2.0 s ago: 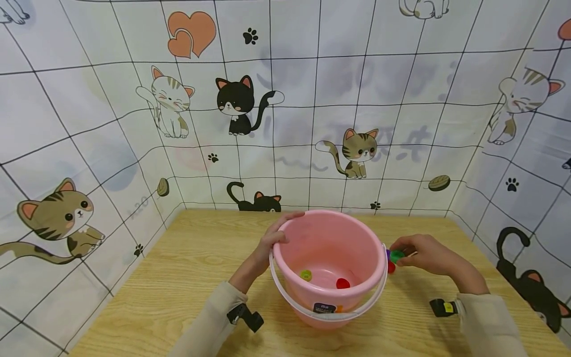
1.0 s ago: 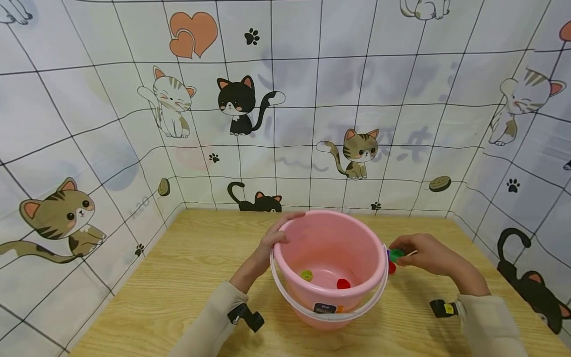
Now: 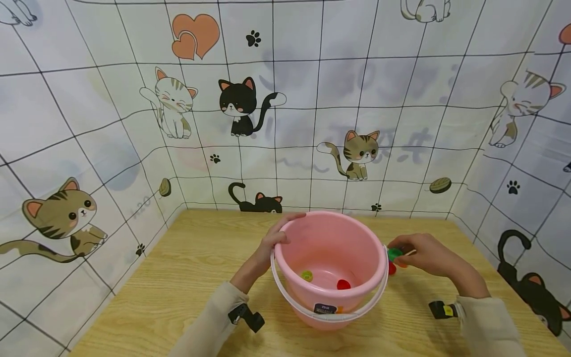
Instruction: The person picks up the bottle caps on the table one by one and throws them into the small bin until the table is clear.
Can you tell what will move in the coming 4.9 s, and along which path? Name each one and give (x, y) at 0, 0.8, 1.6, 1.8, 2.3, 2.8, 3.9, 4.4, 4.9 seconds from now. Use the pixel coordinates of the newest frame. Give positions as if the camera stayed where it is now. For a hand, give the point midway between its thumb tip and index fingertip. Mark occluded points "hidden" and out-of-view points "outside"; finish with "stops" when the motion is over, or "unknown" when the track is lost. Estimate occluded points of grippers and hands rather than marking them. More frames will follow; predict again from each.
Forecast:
green bottle cap: (395, 254) (394, 252) (393, 251) (392, 250) (392, 248) (392, 246) (383, 231) (377, 224) (375, 220)
right hand: (394, 258) (393, 256) (392, 254) (392, 254) (393, 252) (391, 249) (383, 233) (377, 226) (376, 223)

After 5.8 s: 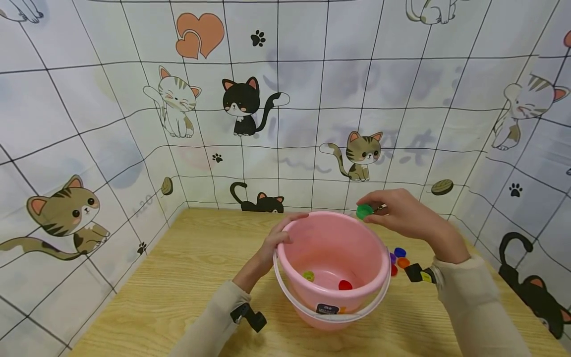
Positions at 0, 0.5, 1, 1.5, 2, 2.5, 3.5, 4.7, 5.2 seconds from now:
green bottle cap: (364, 211) (354, 206) (347, 203) (342, 205) (340, 206) (337, 208) (339, 211) (336, 215) (336, 218)
right hand: (366, 214) (356, 210) (347, 207) (343, 207) (340, 209) (339, 210) (340, 214) (339, 218) (338, 221)

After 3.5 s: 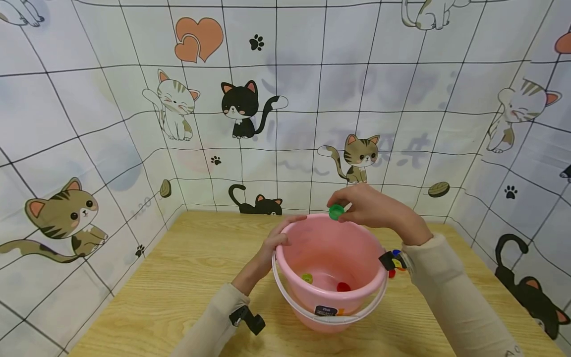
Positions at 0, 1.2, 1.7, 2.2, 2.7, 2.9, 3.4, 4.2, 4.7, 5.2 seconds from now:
green bottle cap: (336, 212) (334, 217) (334, 220) (335, 219) (337, 219) (337, 218) (335, 219) (331, 276) stops
right hand: (338, 215) (337, 220) (336, 222) (337, 223) (339, 222) (338, 223) (337, 223) (339, 221) (359, 219) (383, 233)

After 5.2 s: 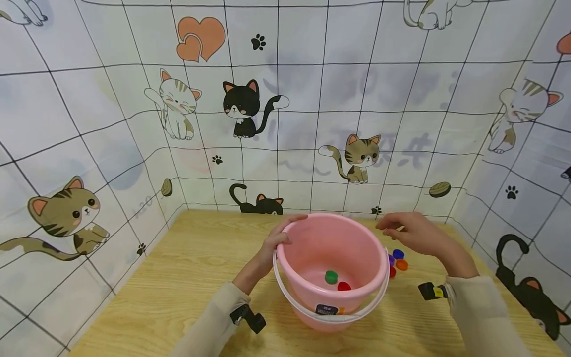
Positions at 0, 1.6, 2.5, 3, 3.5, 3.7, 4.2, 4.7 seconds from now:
right hand: (384, 233) (385, 264) unknown

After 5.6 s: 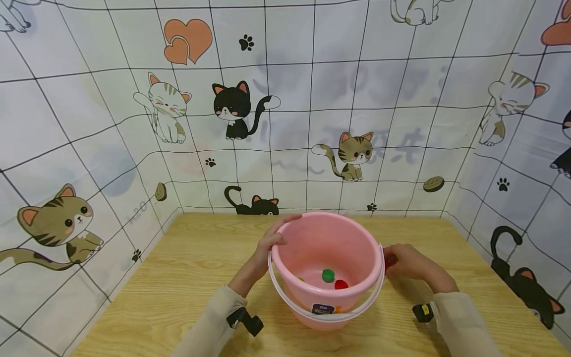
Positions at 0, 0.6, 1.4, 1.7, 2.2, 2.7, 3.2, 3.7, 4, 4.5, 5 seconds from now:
red bottle cap: (390, 260) (389, 259) (390, 256) (390, 255) (390, 254) (390, 253) (390, 251) (389, 250) (389, 249) stops
right hand: (383, 270) (383, 269) (380, 265) (382, 265) (384, 262) (384, 261) (382, 259) (382, 258) (384, 256) stops

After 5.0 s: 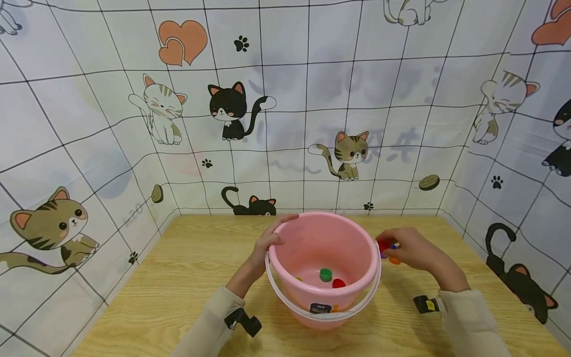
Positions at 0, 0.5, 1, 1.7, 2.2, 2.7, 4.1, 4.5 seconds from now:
red bottle cap: (384, 244) (383, 243) (384, 242) (383, 241) (384, 239) (385, 238) (382, 232) (379, 229)
right hand: (380, 250) (381, 248) (381, 246) (382, 245) (382, 245) (384, 241) (381, 236) (379, 233)

